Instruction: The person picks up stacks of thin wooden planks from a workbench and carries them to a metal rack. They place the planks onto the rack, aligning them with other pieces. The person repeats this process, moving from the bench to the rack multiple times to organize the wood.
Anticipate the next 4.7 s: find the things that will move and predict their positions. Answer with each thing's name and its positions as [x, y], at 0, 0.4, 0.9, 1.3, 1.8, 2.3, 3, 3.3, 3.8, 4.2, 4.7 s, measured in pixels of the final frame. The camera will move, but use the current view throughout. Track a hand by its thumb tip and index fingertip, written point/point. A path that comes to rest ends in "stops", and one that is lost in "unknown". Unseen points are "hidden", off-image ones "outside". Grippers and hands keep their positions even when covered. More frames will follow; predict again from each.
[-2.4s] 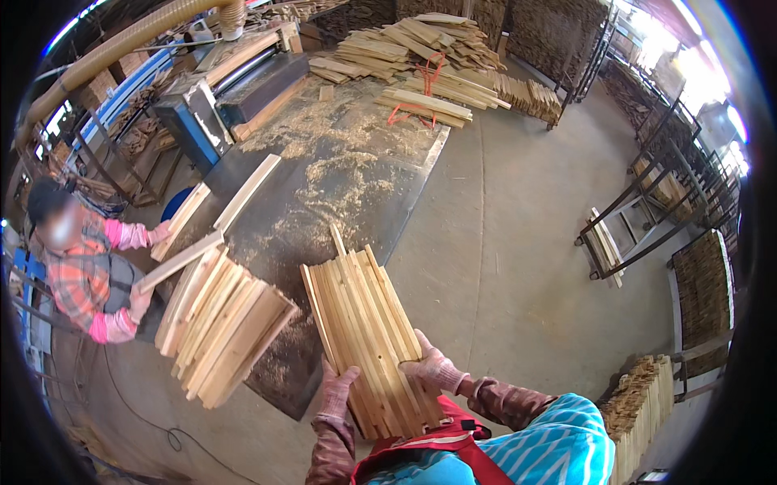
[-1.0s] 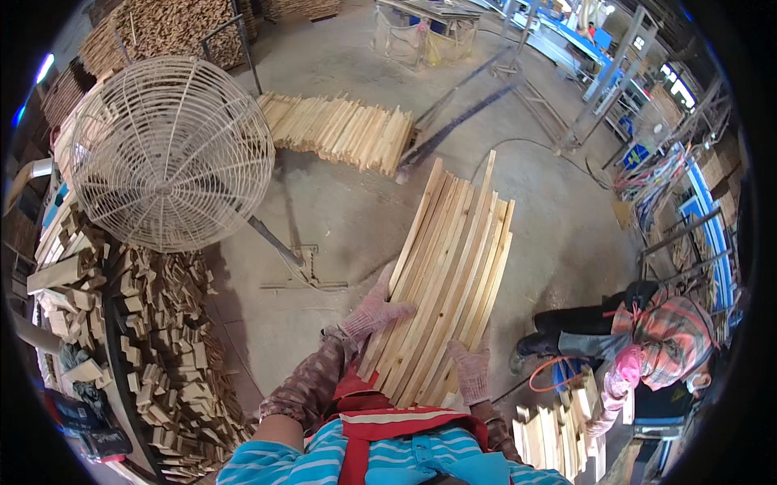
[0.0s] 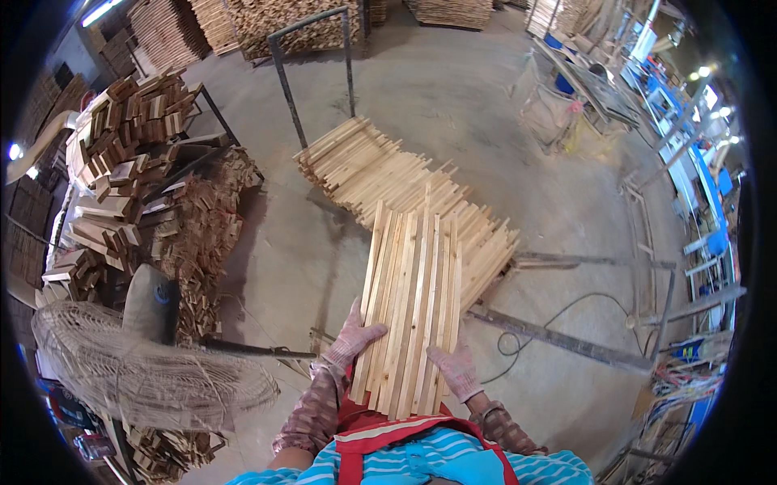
bundle of thin pale planks: [409, 309] [388, 198] [371, 138] [362, 136] [358, 150] [359, 142] [361, 139] [364, 139] [360, 140] [356, 149] [356, 149]
left hand: [386, 327]/[367, 297] [374, 223]/[361, 210] [354, 157]/[345, 151] [345, 151]/[341, 146] [337, 160]/[333, 158] [337, 146]/[332, 147] [382, 138]/[380, 132] [372, 150]/[375, 139] [346, 160]/[350, 149] [297, 167]/[301, 162] [341, 173]/[343, 173]
right hand: [430, 349]/[456, 319] [412, 230]/[434, 214] [378, 167]/[398, 171] [355, 163]/[373, 173] [342, 180]/[364, 183] [355, 172]/[370, 174] [356, 165]/[371, 168] [357, 166]/[370, 170] [346, 177]/[351, 182] [348, 218]/[346, 222] [343, 278]/[342, 278]

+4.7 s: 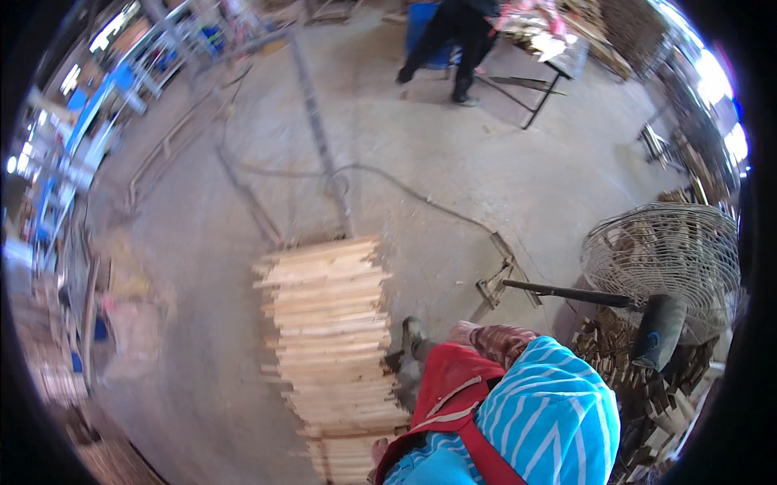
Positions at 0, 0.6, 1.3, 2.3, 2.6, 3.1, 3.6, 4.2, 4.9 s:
small stack of short planks: hidden [568, 43] [568, 43] [568, 43] [568, 43] [568, 43] [563, 38] [558, 10] [543, 8]
left hand: [392, 439]/[389, 438] [358, 274]/[357, 277] [409, 105]/[411, 107] [564, 96]/[561, 100] [573, 87]/[570, 91] [573, 70]/[568, 68] [561, 45]/[553, 45] [558, 20]/[554, 23] [541, 16]/[537, 19]
right hand: [454, 339]/[455, 340] [440, 248]/[443, 252] [516, 246]/[516, 248] [590, 182]/[589, 185] [599, 170]/[599, 172] [618, 113]/[617, 116] [592, 63]/[590, 66] [575, 32]/[565, 24] [535, 4]/outside

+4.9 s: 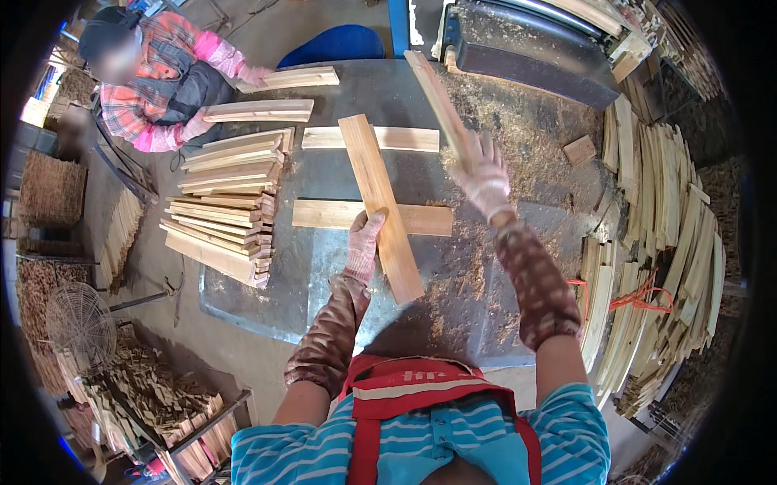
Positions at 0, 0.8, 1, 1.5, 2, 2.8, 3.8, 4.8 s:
small stack of short planks: [380, 206] [438, 259] [454, 281] [394, 269] [365, 277] [340, 284] [322, 269] [322, 269]
wide pale plank: hidden hidden hidden hidden hidden [591, 317] [612, 313] [602, 311]
orange strap: [575, 289] [575, 289] [575, 289] [575, 289] [575, 289] [575, 289] [557, 312] [553, 318]
left hand: [380, 214]/[382, 209] [415, 258]/[425, 251] [426, 281]/[437, 269] [397, 308]/[385, 277] [372, 313]/[360, 303] [352, 308]/[329, 293] [557, 298]/[562, 288] [560, 298]/[561, 295]
right hand: [446, 175]/[466, 140] [476, 313]/[443, 277] [494, 331]/[458, 297] [385, 351]/[411, 312] [380, 358]/[387, 348] [474, 360]/[471, 346] [589, 354]/[599, 344] [583, 342]/[601, 333]

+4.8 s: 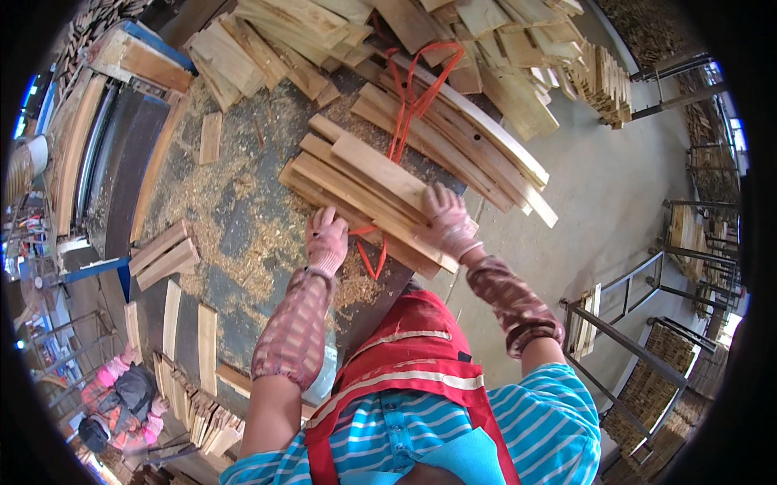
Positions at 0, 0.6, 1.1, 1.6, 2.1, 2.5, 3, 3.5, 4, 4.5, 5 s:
orange strap: [364, 249] [329, 261] stops
bundle of long knotty planks: [452, 136] [452, 136] [452, 136] [460, 137] [454, 141] [455, 145] [459, 144] [466, 148] [558, 188] [602, 263] [329, 326]
left hand: [346, 229]/[342, 227] [310, 268]/[283, 271] [276, 270]/[249, 278] [375, 255]/[354, 238] [484, 254]/[465, 237] [479, 187]/[469, 189] [485, 187]/[482, 177] [503, 170]/[497, 169] [596, 207]/[583, 203] [628, 296]/[614, 275] [394, 379]/[379, 342]
right hand: [417, 226]/[429, 187] [401, 238]/[400, 203] [504, 162]/[520, 141] [516, 147]/[523, 141] [502, 158]/[504, 137] [509, 155]/[505, 143] [503, 153]/[495, 143] [496, 147]/[486, 142] [592, 195]/[577, 194] [635, 284]/[618, 264] [398, 332]/[372, 305]

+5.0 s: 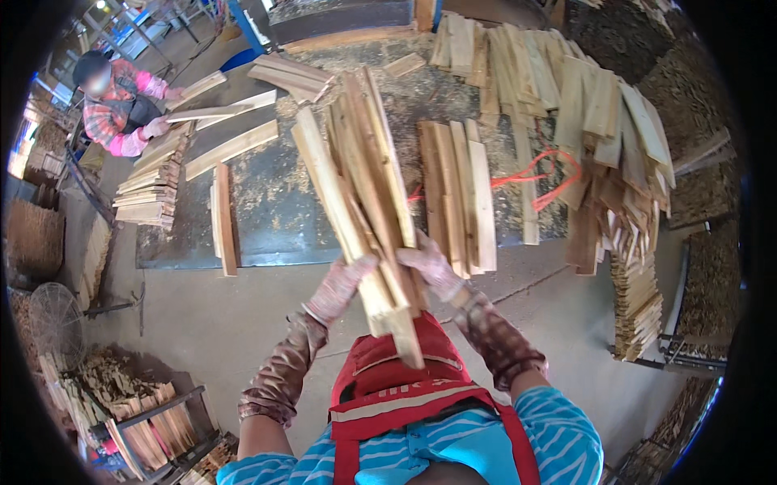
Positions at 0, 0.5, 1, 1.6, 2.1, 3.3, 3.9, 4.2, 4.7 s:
bundle of long knotty planks: [362, 200] [315, 208] [305, 208] [305, 201] [301, 193] [301, 193] [296, 198] [298, 203] [303, 223]
yellowish wooden plank: hidden hidden hidden [235, 190] [219, 188] [238, 204] [229, 210] [222, 210] [177, 293]
left hand: [373, 259]/[376, 246] [289, 275]/[287, 276] [293, 256]/[292, 254] [257, 260]/[256, 254] [274, 269]/[267, 264] [274, 241]/[281, 231] [247, 231]/[267, 229] [248, 241]/[265, 237] [247, 294]/[241, 275]
right hand: [396, 254]/[395, 227] [374, 225]/[377, 222] [320, 252]/[336, 230] [303, 267]/[301, 243] [301, 251]/[291, 248] [334, 288]/[339, 257] [334, 286]/[342, 255] [331, 281]/[341, 256] [334, 277]/[337, 244]

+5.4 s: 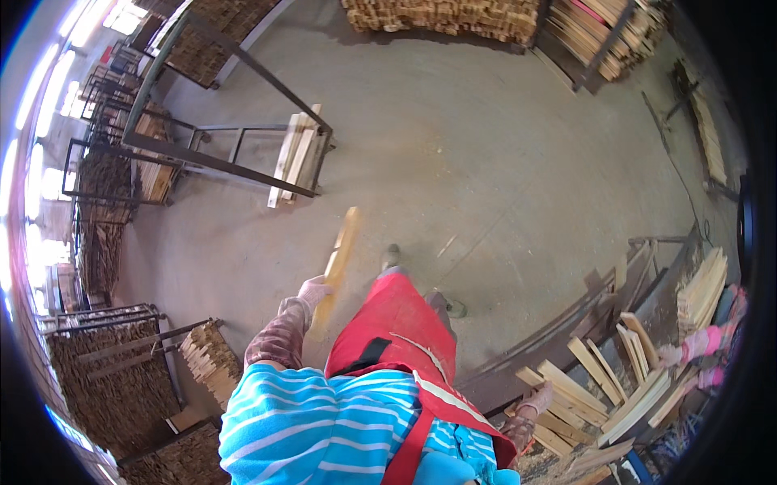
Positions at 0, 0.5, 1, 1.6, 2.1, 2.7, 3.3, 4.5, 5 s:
yellowish wooden plank: [335, 269] [237, 190] [272, 139] [279, 144] [279, 144] hidden hidden hidden hidden
left hand: [334, 288]/[335, 279] [260, 224]/[261, 221] [280, 180]/[280, 167] [297, 241]/[292, 231] [318, 245]/[321, 239] [447, 270]/[456, 260] [523, 374]/[557, 365] [548, 371]/[574, 362] [575, 353]/[604, 340]
right hand: [551, 380]/[541, 385] [434, 350]/[453, 358] [371, 316]/[390, 315] [364, 321]/[380, 322] [355, 315]/[367, 315] [442, 373]/[444, 370] [514, 400]/[516, 409] [545, 381]/[548, 400] [538, 385]/[541, 380]

